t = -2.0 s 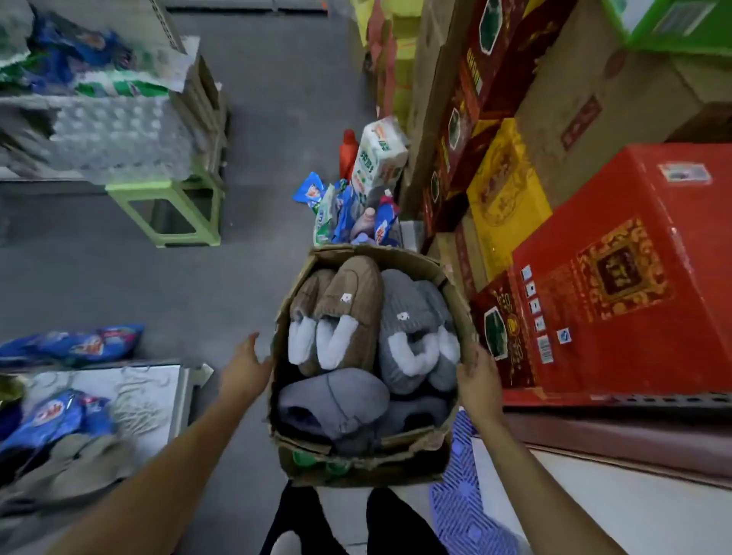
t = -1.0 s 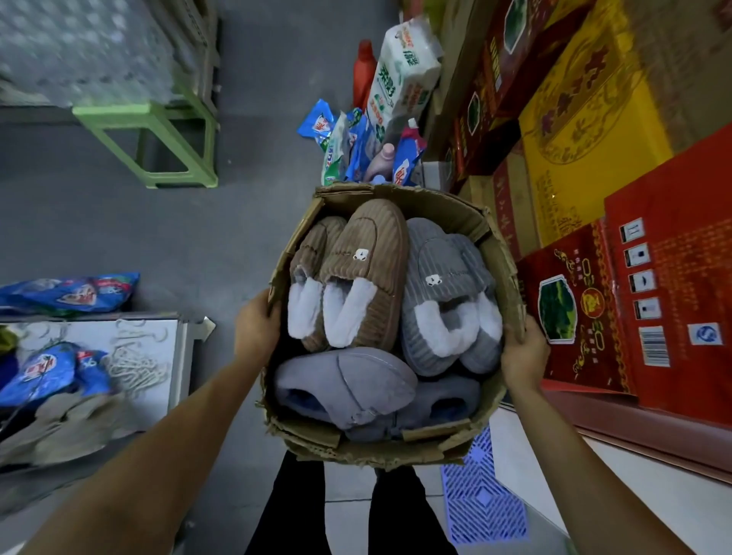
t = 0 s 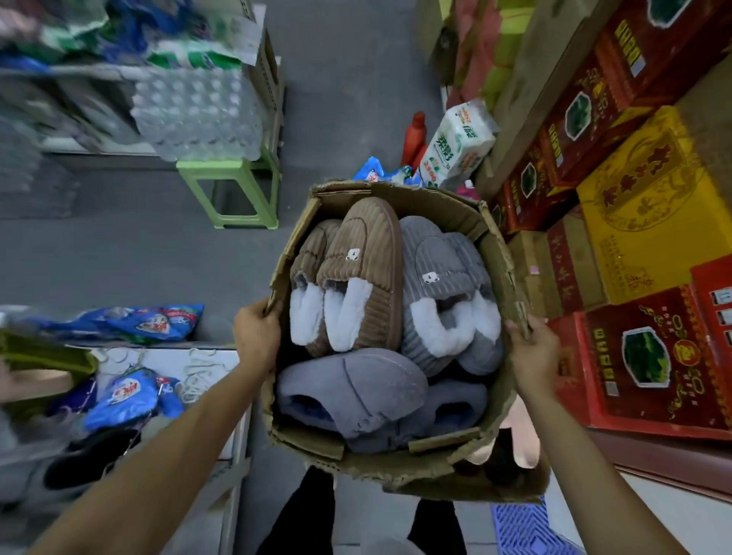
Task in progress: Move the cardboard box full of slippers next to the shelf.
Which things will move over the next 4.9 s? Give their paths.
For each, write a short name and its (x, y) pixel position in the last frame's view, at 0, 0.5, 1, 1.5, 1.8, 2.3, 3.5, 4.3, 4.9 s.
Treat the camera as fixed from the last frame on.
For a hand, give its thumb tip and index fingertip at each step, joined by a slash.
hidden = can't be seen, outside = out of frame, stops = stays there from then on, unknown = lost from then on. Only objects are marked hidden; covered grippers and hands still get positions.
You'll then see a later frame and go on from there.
worn cardboard box of plush slippers: (391, 330) (294, 275) (251, 188) (146, 100) (84, 69) (31, 38) outside outside outside
left hand: (278, 301)/(276, 322) (168, 255)/(165, 279) (131, 183)/(136, 204) (28, 131)/(36, 153) outside outside outside outside outside
right hand: (510, 323)/(506, 314) (412, 256)/(409, 258) (349, 142)/(348, 144) (226, 42)/(234, 44) (161, 7)/(168, 9) outside outside outside outside

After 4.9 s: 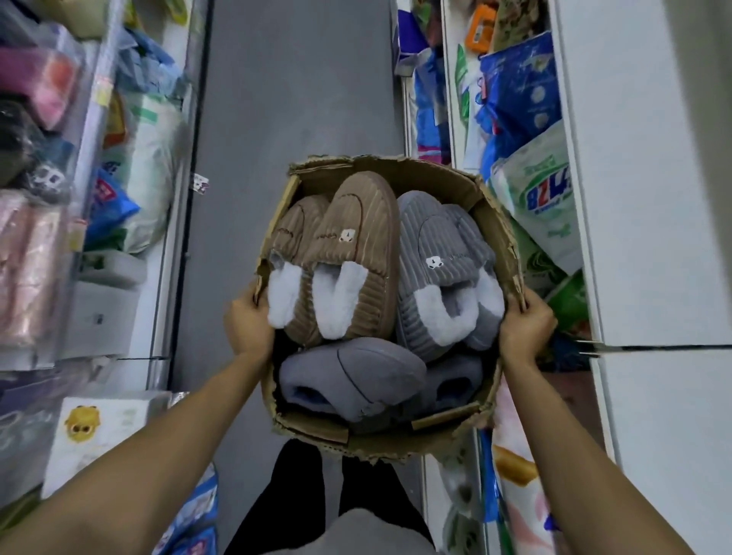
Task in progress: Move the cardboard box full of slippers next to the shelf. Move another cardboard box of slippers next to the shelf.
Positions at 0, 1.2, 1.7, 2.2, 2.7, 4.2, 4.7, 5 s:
worn cardboard box of plush slippers: (385, 307) (338, 400) (338, 400) hidden hidden hidden hidden hidden
left hand: (269, 290)/(269, 311) (511, 427)/(575, 383) unknown
right hand: (513, 300)/(503, 296) outside/(719, 530) unknown

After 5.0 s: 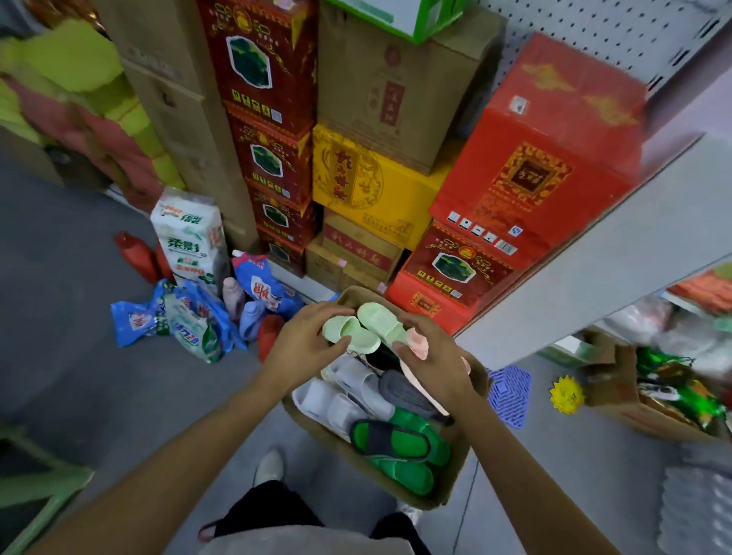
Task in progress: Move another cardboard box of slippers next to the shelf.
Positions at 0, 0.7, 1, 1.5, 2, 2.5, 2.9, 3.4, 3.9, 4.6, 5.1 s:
shallow cardboard box of plastic slides: (385, 395) (385, 395) (385, 395) (382, 386) (373, 404) (377, 410) (380, 404) (305, 435) (189, 488) outside outside
left hand: (350, 337)/(353, 313) (364, 412)/(355, 398) (359, 439)/(345, 436) (344, 454)/(329, 462) (329, 463)/(317, 471) (326, 461)/(313, 464) (310, 473)/(300, 472) (177, 544)/(153, 549) outside outside outside
right hand: (395, 342)/(398, 319) (431, 348)/(426, 337) (420, 347)/(414, 336) (420, 332)/(417, 319) (404, 339)/(402, 333) (409, 340)/(414, 341) (418, 327)/(423, 329) (369, 327)/(372, 331) (245, 339)/(240, 340) outside outside

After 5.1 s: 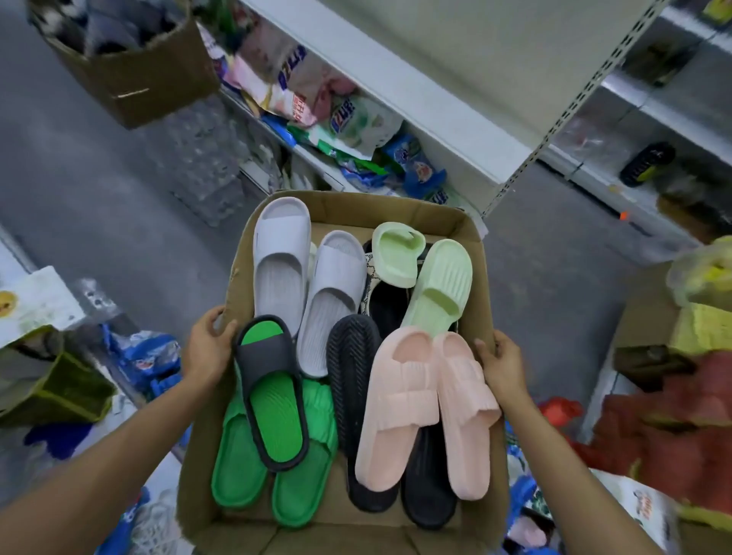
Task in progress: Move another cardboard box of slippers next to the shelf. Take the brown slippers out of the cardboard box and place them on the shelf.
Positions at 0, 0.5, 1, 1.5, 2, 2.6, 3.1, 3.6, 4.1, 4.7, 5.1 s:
shallow cardboard box of plastic slides: (352, 372) (362, 319) (368, 297) (400, 311) stops
left hand: (237, 319)/(230, 307) (274, 287)/(262, 293) (304, 286)/(291, 292) (293, 273)/(279, 273) (305, 175)/(300, 159) (177, 89)/(169, 61) (115, 27)/outside outside outside outside outside
right hand: (477, 345)/(473, 344) (436, 224)/(439, 229) (405, 194)/(401, 195) (410, 180)/(405, 177) (365, 151)/(359, 142) (213, 89)/(205, 62) (152, 27)/(148, 4) outside outside outside outside/(64, 7)

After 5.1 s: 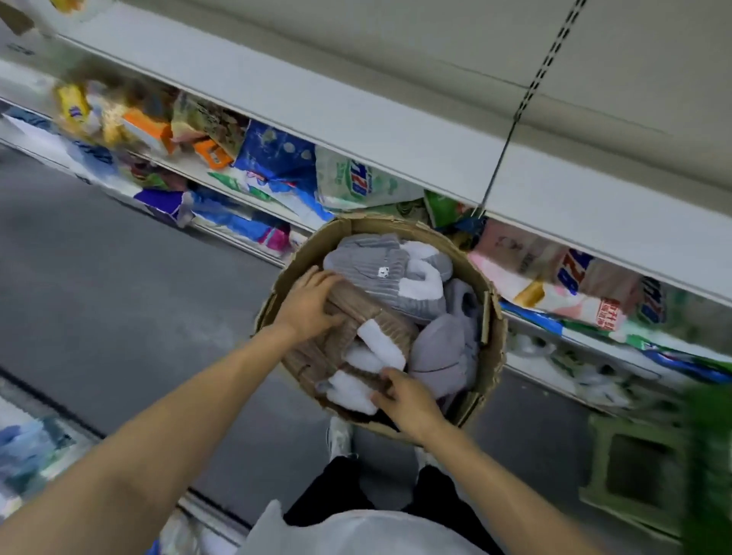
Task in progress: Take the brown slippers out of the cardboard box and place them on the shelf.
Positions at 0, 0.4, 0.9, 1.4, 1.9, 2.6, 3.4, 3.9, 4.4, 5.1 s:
pair of brown corduroy slippers: (349, 343) (340, 347) (336, 343) (330, 300) (343, 307) (405, 267) outside hidden hidden hidden
left hand: (344, 319)/(341, 278) (330, 333)/(327, 290) (316, 324)/(316, 294) (288, 286)/(284, 282) (301, 287)/(299, 283) (352, 243)/(359, 230) outside unknown
right hand: (370, 391)/(377, 378) (371, 389)/(372, 381) (361, 406)/(367, 364) (380, 279)/(388, 254) (364, 303)/(415, 288) (459, 275)/(480, 263) outside unknown

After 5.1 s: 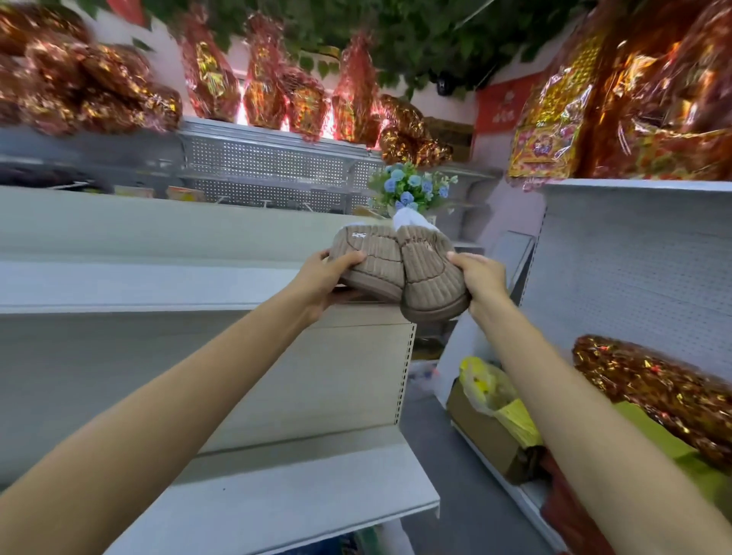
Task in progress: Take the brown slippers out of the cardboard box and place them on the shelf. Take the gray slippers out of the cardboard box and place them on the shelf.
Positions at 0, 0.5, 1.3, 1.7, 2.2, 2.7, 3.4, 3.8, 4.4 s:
left hand: (365, 258)/(355, 258) (370, 265)/(359, 264) (382, 266)/(360, 260) (319, 287)/(319, 263) outside outside unknown
right hand: (445, 257)/(448, 259) (441, 263)/(433, 268) (441, 260)/(432, 268) (372, 285)/(370, 261) (32, 482)/(46, 428) outside outside outside outside

